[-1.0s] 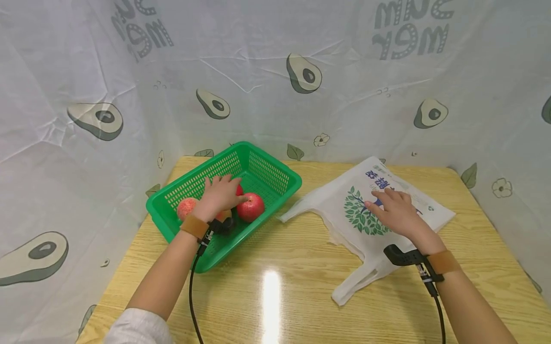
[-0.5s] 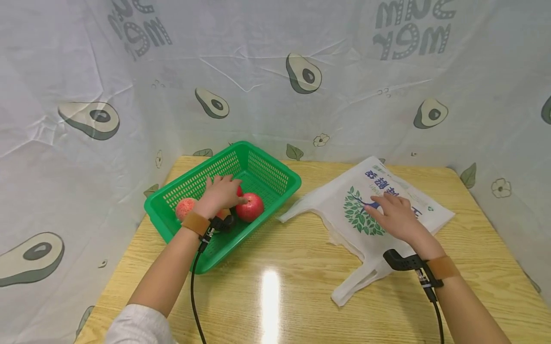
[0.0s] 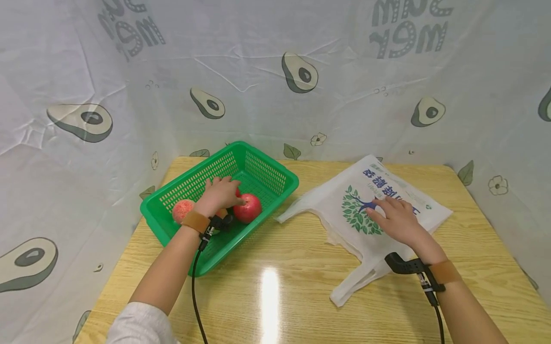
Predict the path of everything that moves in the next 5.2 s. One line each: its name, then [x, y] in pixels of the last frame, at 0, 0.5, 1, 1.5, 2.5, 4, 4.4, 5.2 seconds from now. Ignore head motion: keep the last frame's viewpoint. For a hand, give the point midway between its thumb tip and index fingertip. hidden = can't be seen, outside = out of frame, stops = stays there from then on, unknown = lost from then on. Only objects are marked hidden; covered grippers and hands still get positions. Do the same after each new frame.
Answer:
light red apple: [247, 208] [247, 208] [247, 208] [247, 208] [248, 209] [248, 192] [249, 191] [254, 192]
left hand: [248, 193] [251, 196] [253, 204] [253, 206] [253, 208] [254, 192] [255, 191] [260, 192]
right hand: [374, 206] [378, 210] [378, 214] [377, 215] [373, 228] [373, 245] [366, 253] [375, 251]

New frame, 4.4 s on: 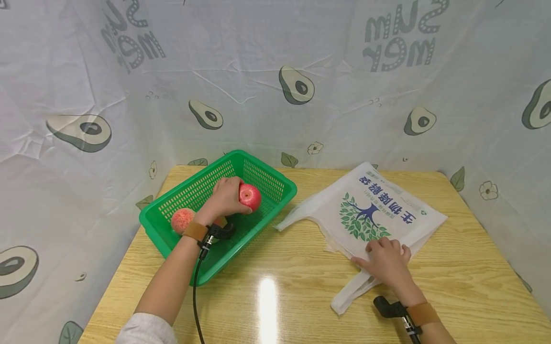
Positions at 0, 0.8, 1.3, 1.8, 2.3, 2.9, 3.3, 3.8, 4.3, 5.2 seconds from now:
light red apple: [248, 198] [253, 198] [256, 198] [257, 197] [264, 198] [277, 201] [293, 214] [307, 225] [320, 228] [334, 223]
left hand: [254, 198] [258, 198] [261, 197] [262, 197] [269, 197] [282, 200] [297, 213] [311, 225] [326, 227] [338, 221]
right hand: [365, 258] [373, 255] [375, 243] [377, 233] [377, 229] [377, 229] [376, 228] [377, 228] [371, 228] [367, 230]

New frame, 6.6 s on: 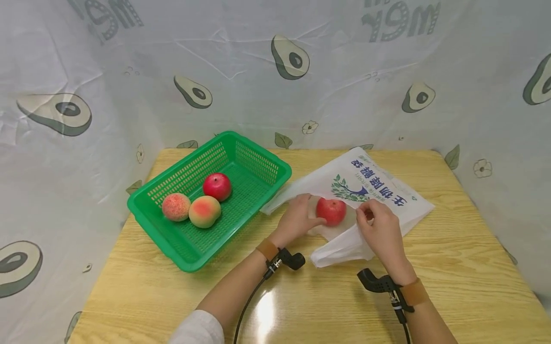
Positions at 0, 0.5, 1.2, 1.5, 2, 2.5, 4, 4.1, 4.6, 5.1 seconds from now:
left hand: [324, 208] [308, 209] [299, 205] [296, 203] [284, 196] [267, 188] [216, 180] [215, 182] [217, 193] [218, 211]
right hand: [364, 212] [362, 211] [364, 210] [367, 210] [370, 208] [373, 207] [380, 208] stops

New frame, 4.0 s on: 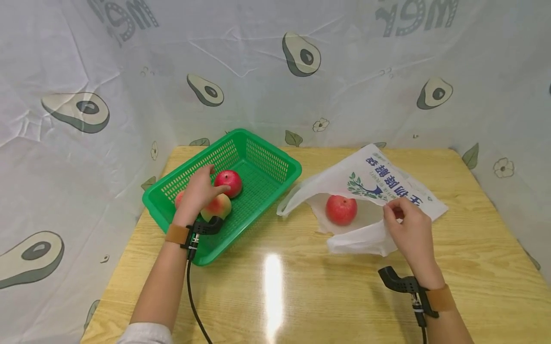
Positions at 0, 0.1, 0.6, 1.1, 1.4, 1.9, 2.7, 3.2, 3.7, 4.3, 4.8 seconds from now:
yellow peach with red blush: [217, 207] [217, 207] [217, 207] [217, 207] [218, 207] [219, 207] [229, 179] [242, 176] [250, 178] [269, 185] [286, 193]
left hand: [226, 177] [226, 180] [227, 190] [228, 208] [226, 211] [227, 211] [234, 176] [248, 172] [256, 174] [275, 181] [291, 192]

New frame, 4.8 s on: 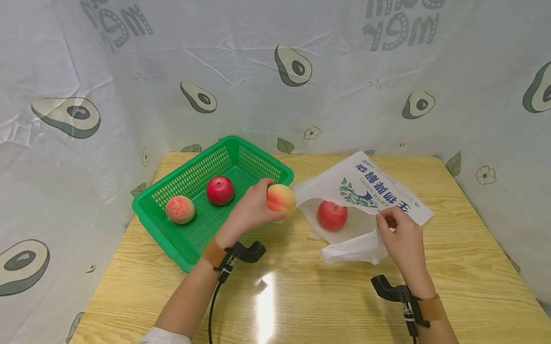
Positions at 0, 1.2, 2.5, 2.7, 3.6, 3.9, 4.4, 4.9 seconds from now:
yellow peach with red blush: [280, 200] [314, 223] [357, 235] [360, 236] [367, 236] [362, 238] stops
left hand: [284, 198] [319, 222] [364, 229] [369, 228] [377, 233] [370, 235] [345, 238] [335, 232]

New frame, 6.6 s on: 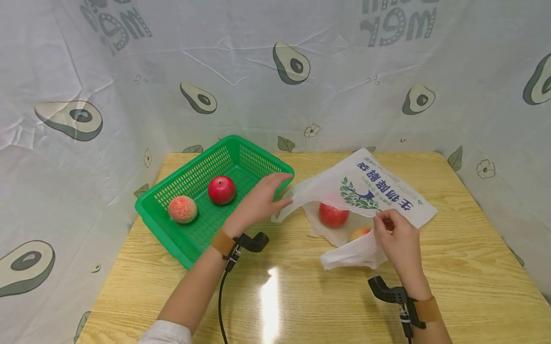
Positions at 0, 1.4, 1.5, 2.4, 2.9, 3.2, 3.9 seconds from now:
left hand: [297, 189] [233, 176] [231, 177] [228, 190] [231, 191] [230, 188] [236, 182]

